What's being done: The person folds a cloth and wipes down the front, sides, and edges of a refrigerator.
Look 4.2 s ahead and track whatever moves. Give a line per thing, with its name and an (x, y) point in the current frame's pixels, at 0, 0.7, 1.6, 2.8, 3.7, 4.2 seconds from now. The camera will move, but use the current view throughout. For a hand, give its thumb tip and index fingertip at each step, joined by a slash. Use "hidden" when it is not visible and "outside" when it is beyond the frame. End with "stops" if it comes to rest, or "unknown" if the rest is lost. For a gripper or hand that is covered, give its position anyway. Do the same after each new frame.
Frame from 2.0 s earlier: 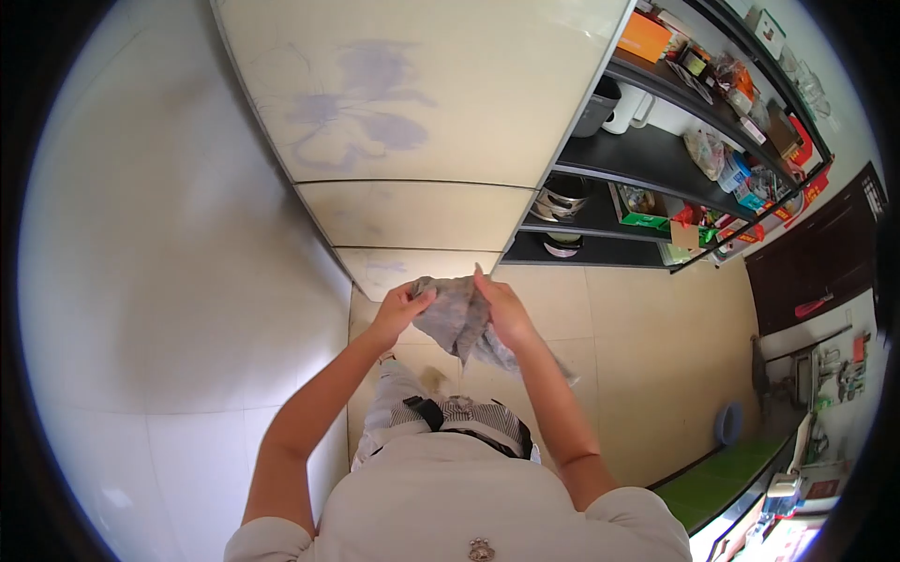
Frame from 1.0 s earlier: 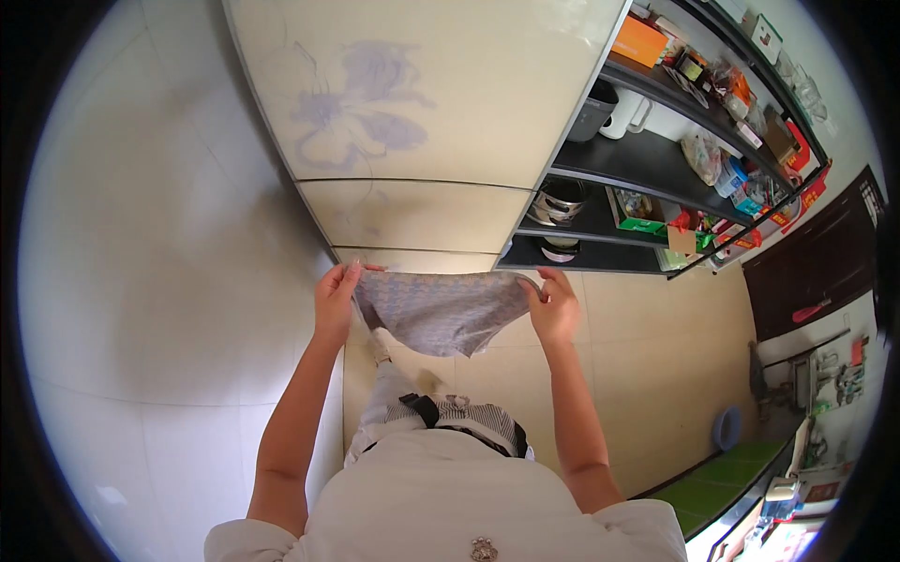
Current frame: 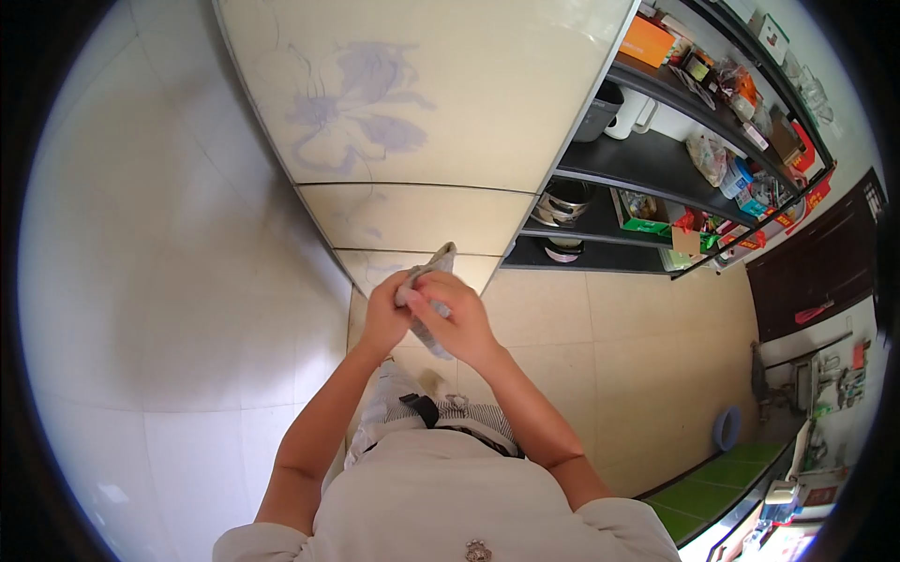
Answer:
gray patterned cloth: (429, 298) (362, 267) (424, 315) (409, 10) (304, 127) outside
left hand: (423, 302)/(421, 282) (304, 223)/(311, 207) (416, 336)/(414, 285) (244, 93)/(223, 85) (242, 115)/(254, 100) (243, 124)/(255, 108)
right hand: (414, 296)/(428, 300) (406, 333)/(400, 310) (419, 295)/(412, 303) (390, 28)/outside (298, 138)/(286, 131) (252, 8)/outside

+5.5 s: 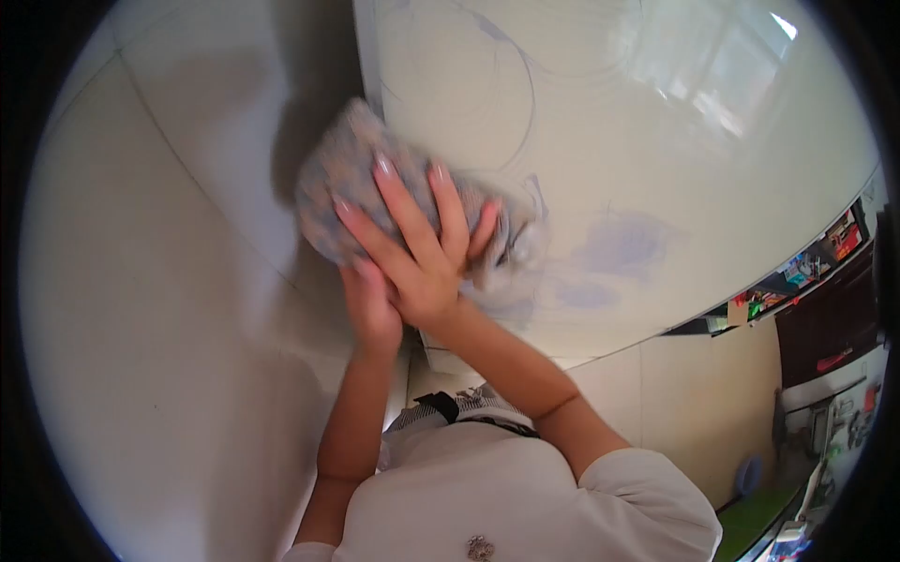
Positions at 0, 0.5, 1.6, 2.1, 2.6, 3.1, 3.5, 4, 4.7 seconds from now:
gray patterned cloth: (408, 208) (418, 304) (418, 255) (412, 296) (584, 156) (554, 321) (774, 205) (662, 321) (694, 316)
left hand: (324, 270)/(355, 216) (376, 308)/(400, 286) (367, 278)/(375, 243) (390, 308)/(377, 289) (564, 248)/(450, 154) (562, 345)/(518, 322) (785, 269)/(760, 207) (662, 349)/(633, 328) (689, 344)/(696, 320)
right hand: (363, 250)/(346, 219) (384, 320)/(379, 302) (386, 267)/(371, 256) (380, 313)/(373, 297) (546, 220)/(540, 167) (541, 338)/(537, 326) (754, 242)/(759, 214) (654, 341)/(654, 327) (674, 337)/(690, 321)

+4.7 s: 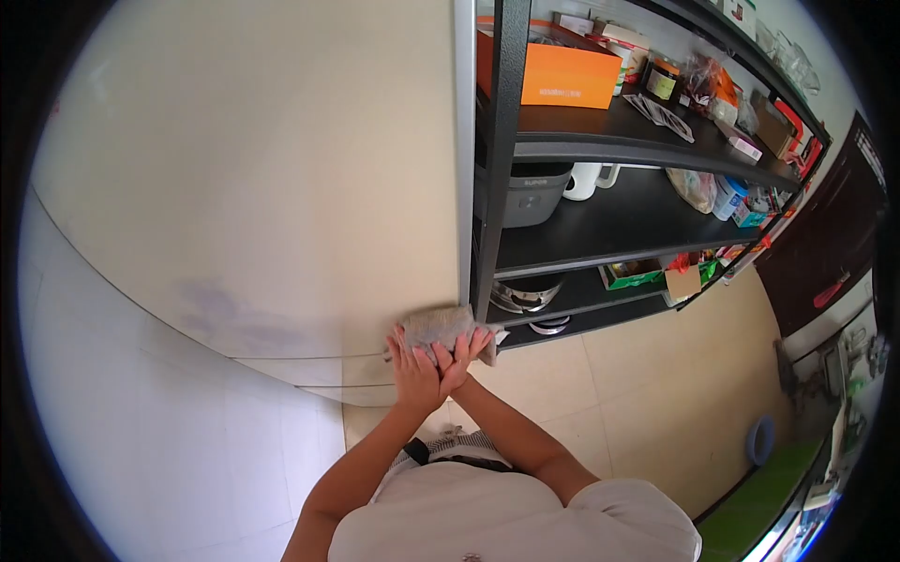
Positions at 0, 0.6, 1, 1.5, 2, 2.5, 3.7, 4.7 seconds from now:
gray patterned cloth: (442, 333) (398, 210) (431, 326) (387, 250) (389, 282) (409, 315) (434, 302) (471, 168)
left hand: (455, 368)/(411, 342) (398, 312)/(322, 234) (438, 377)/(389, 331) (353, 315)/(311, 236) (361, 341)/(327, 282) (388, 357)/(372, 321) (413, 346)/(385, 305) (496, 257)/(393, 208)
right hand: (421, 363)/(431, 341) (387, 298)/(368, 223) (427, 376)/(417, 333) (361, 303)/(354, 258) (376, 328)/(369, 284) (397, 350)/(390, 322) (413, 324)/(406, 301) (452, 220)/(458, 181)

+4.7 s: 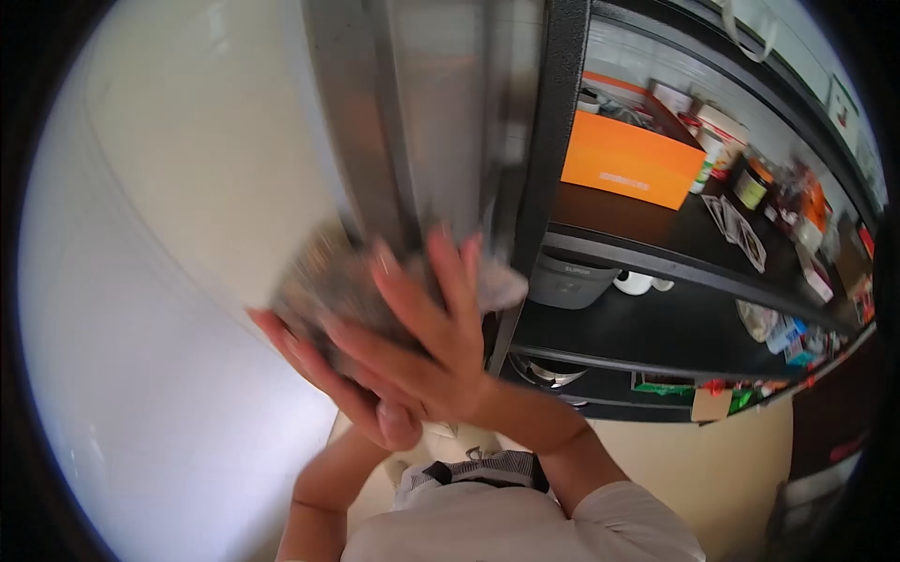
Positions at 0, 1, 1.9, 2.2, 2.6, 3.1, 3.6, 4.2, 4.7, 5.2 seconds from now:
gray patterned cloth: (387, 298) outside hidden (391, 304) hidden (414, 361) (377, 275) (371, 222) (421, 389) (400, 286)

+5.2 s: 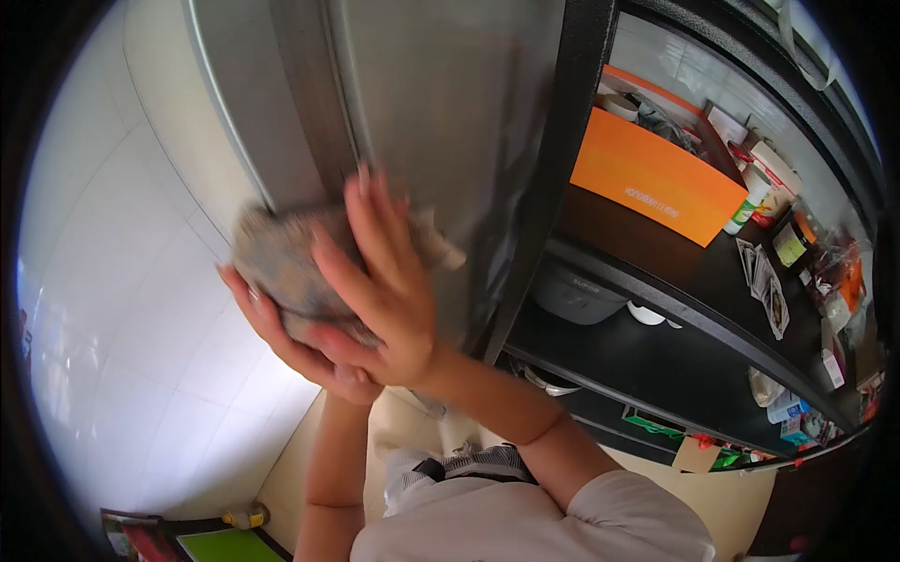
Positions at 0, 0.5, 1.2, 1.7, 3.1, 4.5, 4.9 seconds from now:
gray patterned cloth: (326, 267) (376, 336) (389, 364) (265, 269) (176, 215) (304, 331) (167, 253)
left hand: (332, 358)/(244, 284) (378, 379)/(325, 346) (399, 410)/(371, 386) (271, 294)/(214, 241) (180, 229)/(170, 170) (279, 350)/(293, 322) (161, 285)/(159, 177)
right hand: (308, 326)/(314, 231) (374, 365)/(364, 318) (397, 385)/(400, 354) (220, 252)/(217, 240) (184, 212)/(173, 170) (296, 348)/(312, 320) (172, 251)/(168, 151)

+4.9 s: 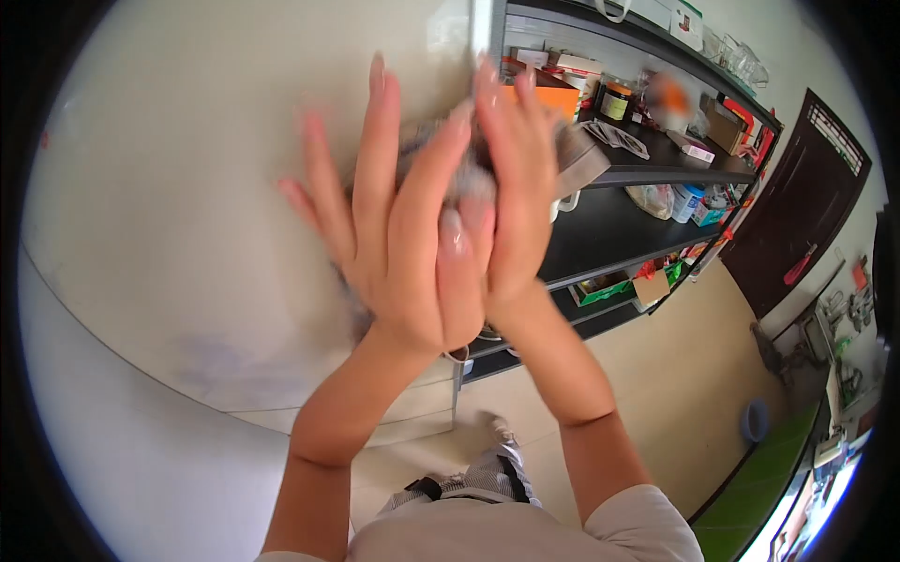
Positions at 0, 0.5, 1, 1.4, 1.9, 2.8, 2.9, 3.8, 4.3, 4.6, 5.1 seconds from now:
gray patterned cloth: (457, 190) (466, 326) (471, 323) (500, 217) (470, 339) (470, 325) (489, 264) (507, 241) (472, 331) (502, 248) (470, 331)
left hand: (466, 222)/(436, 118) (466, 362)/(442, 329) (483, 353)/(458, 324) (523, 240)/(431, 208) (487, 359)/(450, 341) (483, 344)/(446, 330) (498, 295)/(449, 276) (506, 270)/(457, 266) (483, 348)/(456, 331) (511, 270)/(455, 252) (483, 346)/(462, 327)
right hand: (455, 190)/(472, 90) (483, 357)/(468, 317) (482, 353)/(466, 321) (499, 276)/(479, 188) (487, 366)/(465, 328) (492, 338)/(461, 309) (503, 285)/(466, 238) (507, 263)/(480, 200) (486, 352)/(464, 311) (497, 273)/(483, 208) (480, 351)/(463, 316)

